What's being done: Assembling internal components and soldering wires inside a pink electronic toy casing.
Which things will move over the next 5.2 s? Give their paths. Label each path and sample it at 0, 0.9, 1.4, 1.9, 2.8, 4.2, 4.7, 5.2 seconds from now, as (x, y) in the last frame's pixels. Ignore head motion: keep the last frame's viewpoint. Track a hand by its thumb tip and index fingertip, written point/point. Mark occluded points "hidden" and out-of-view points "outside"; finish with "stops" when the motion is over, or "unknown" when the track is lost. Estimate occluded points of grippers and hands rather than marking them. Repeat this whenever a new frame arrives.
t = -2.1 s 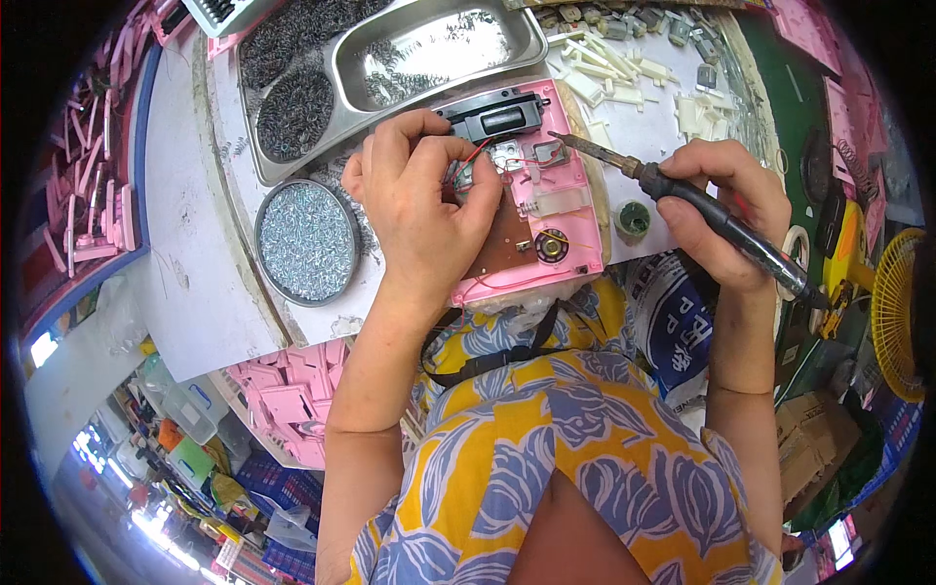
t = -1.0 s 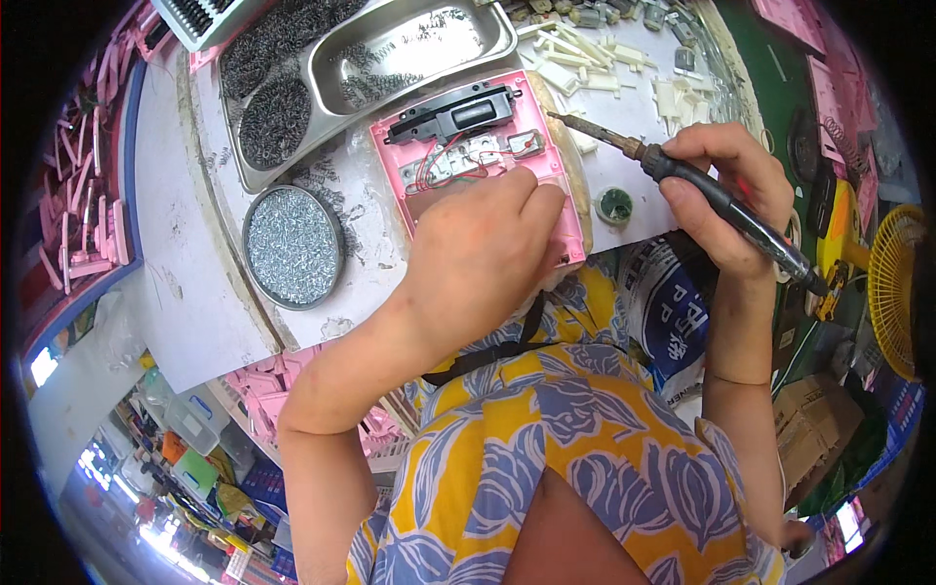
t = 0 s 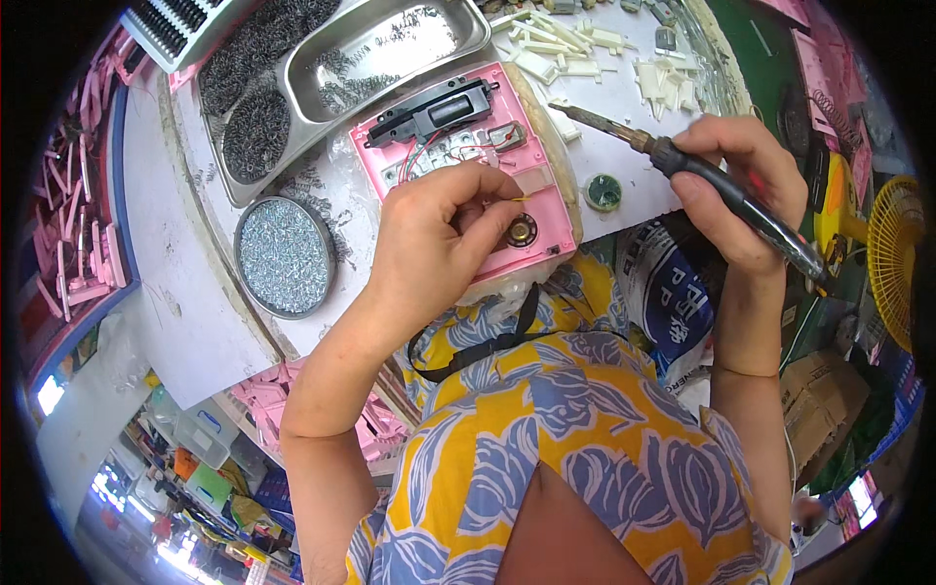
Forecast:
black soldering iron: (705, 178) (654, 255) (661, 253) (676, 244) (662, 253) (737, 217) (620, 153) (606, 151)
left hand: (506, 212)/(505, 200) (495, 215)/(494, 205) (498, 216)/(499, 204) (498, 223)/(505, 209) (506, 214)/(510, 204) (423, 152)/(411, 148) (430, 155)/(415, 149) (439, 157)/(423, 153)
right hand: (673, 179)/(679, 139) (613, 262)/(614, 227) (627, 258)/(629, 224) (646, 253)/(651, 215) (635, 263)/(638, 228) (733, 235)/(738, 190) (552, 159)/(549, 125) (542, 157)/(539, 125)

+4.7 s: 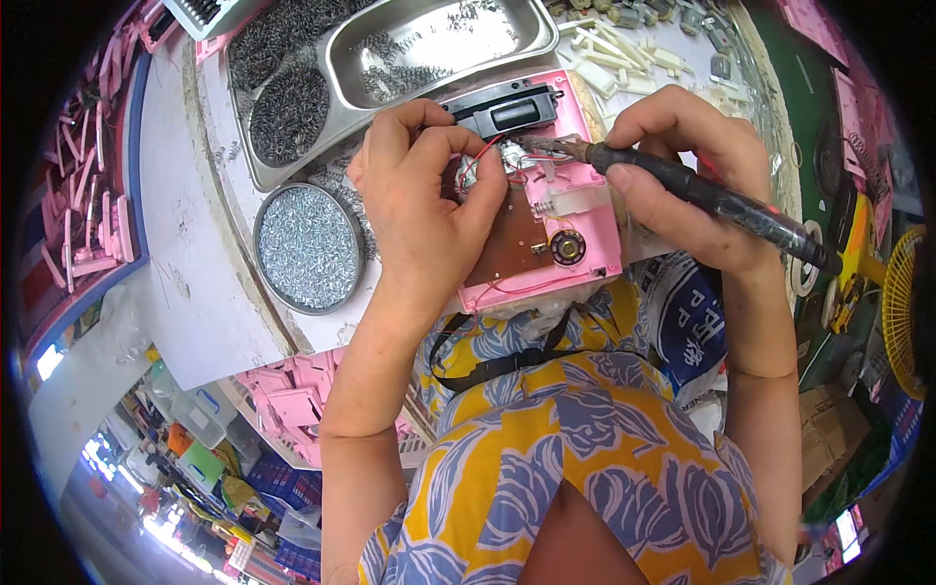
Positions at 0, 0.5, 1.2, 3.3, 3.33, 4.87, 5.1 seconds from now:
black soldering iron: (687, 184) (674, 180) (703, 204) hidden hidden hidden hidden
left hand: (481, 155)/(468, 147) (492, 159)/(476, 153) (476, 156)/(463, 148) (473, 156)/(466, 143) (475, 166)/(470, 152) (499, 181)/(498, 167) (498, 180)/(504, 162)
right hand: (619, 180)/(618, 143) (609, 176)/(608, 142) (664, 197)/(665, 161) (831, 214)/(830, 172) (808, 223)/(810, 184) (576, 150)/(600, 144) (576, 147)/(593, 144)

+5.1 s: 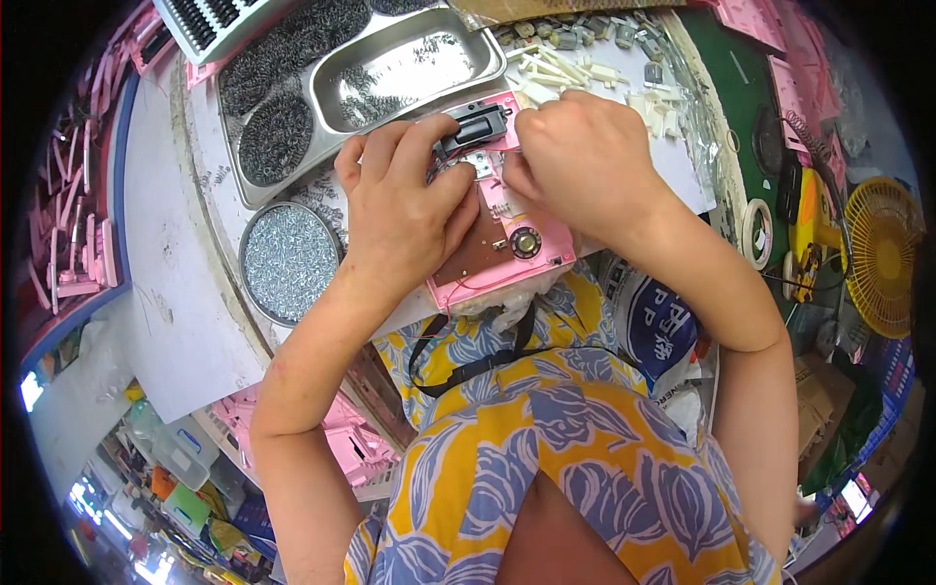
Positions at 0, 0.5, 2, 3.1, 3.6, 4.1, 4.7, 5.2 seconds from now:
pink plastic cover panel: hidden hidden hidden (484, 184) (471, 199) stops
gray electric screwdriver: hidden hidden hidden hidden hidden hidden (450, 290) (429, 181)
left hand: (460, 192)/(464, 176) (466, 189)/(458, 179) (466, 265)/(510, 176) (443, 236)/(385, 163) (439, 274)/(409, 226) (289, 236)/(280, 243) (448, 268)/(421, 261) (409, 253)/(380, 241)

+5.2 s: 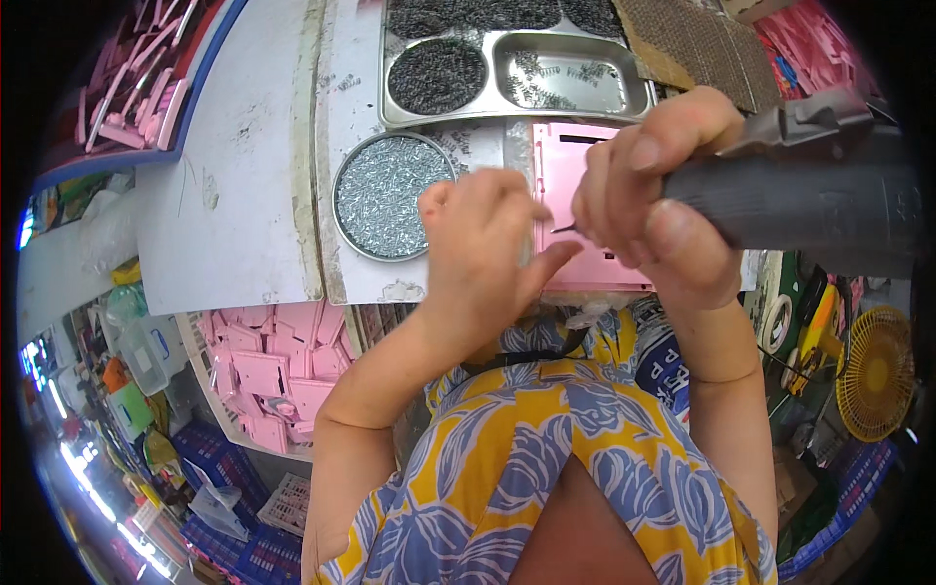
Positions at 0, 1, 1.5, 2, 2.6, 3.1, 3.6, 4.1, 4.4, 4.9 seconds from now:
gray electric screwdriver: (768, 197) (774, 348) (816, 336) (794, 233) (836, 256) (832, 278) (831, 230) (794, 116) (771, 101) (790, 182)
left hand: (535, 228)/(520, 206) (611, 282)/(619, 271) (624, 289)/(632, 271) (403, 181)/(391, 184) (422, 146)/(418, 139) (609, 252)/(614, 244) (442, 200)/(430, 188) (403, 181)/(392, 180) (460, 179)/(443, 178) (574, 224)/(574, 211)
right hand: (657, 218)/(645, 133) (681, 315)/(700, 294) (786, 349)/(791, 281) (705, 199)/(721, 185) (801, 260)/(800, 199) (801, 286)/(794, 223) (803, 225)/(802, 172) (719, 98)/(724, 77) (688, 95)/(697, 79) (717, 196)/(702, 130)

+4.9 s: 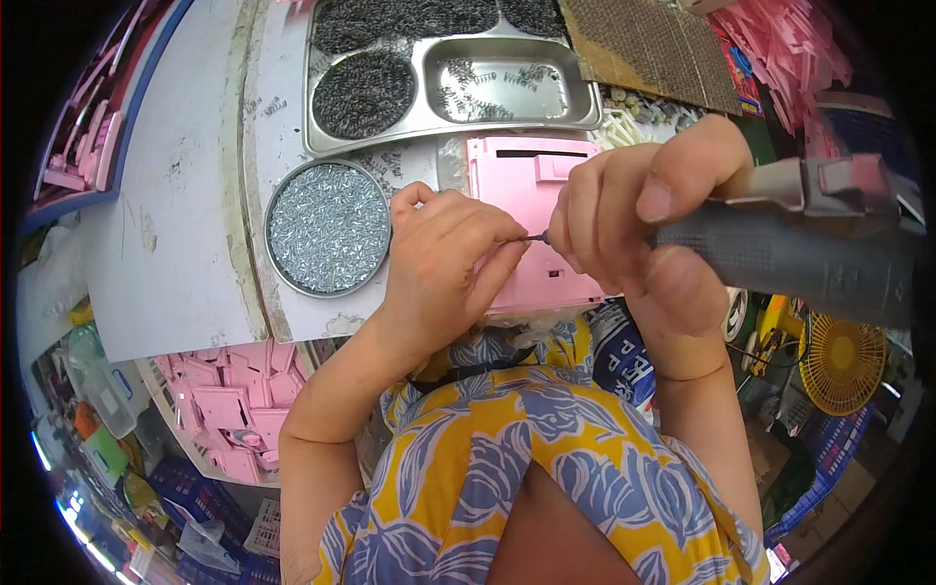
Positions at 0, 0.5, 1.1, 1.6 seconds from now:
gray electric screwdriver: (760, 246) (627, 42) (651, 155) (646, 146)
left hand: (516, 248)/(515, 237) (352, 227)/(341, 225) (472, 235)/(470, 224) (397, 231)/(383, 217)
right hand: (673, 271)/(659, 173) (511, 71)/(509, 45) (589, 207)/(539, 106) (487, 185)/(502, 132)

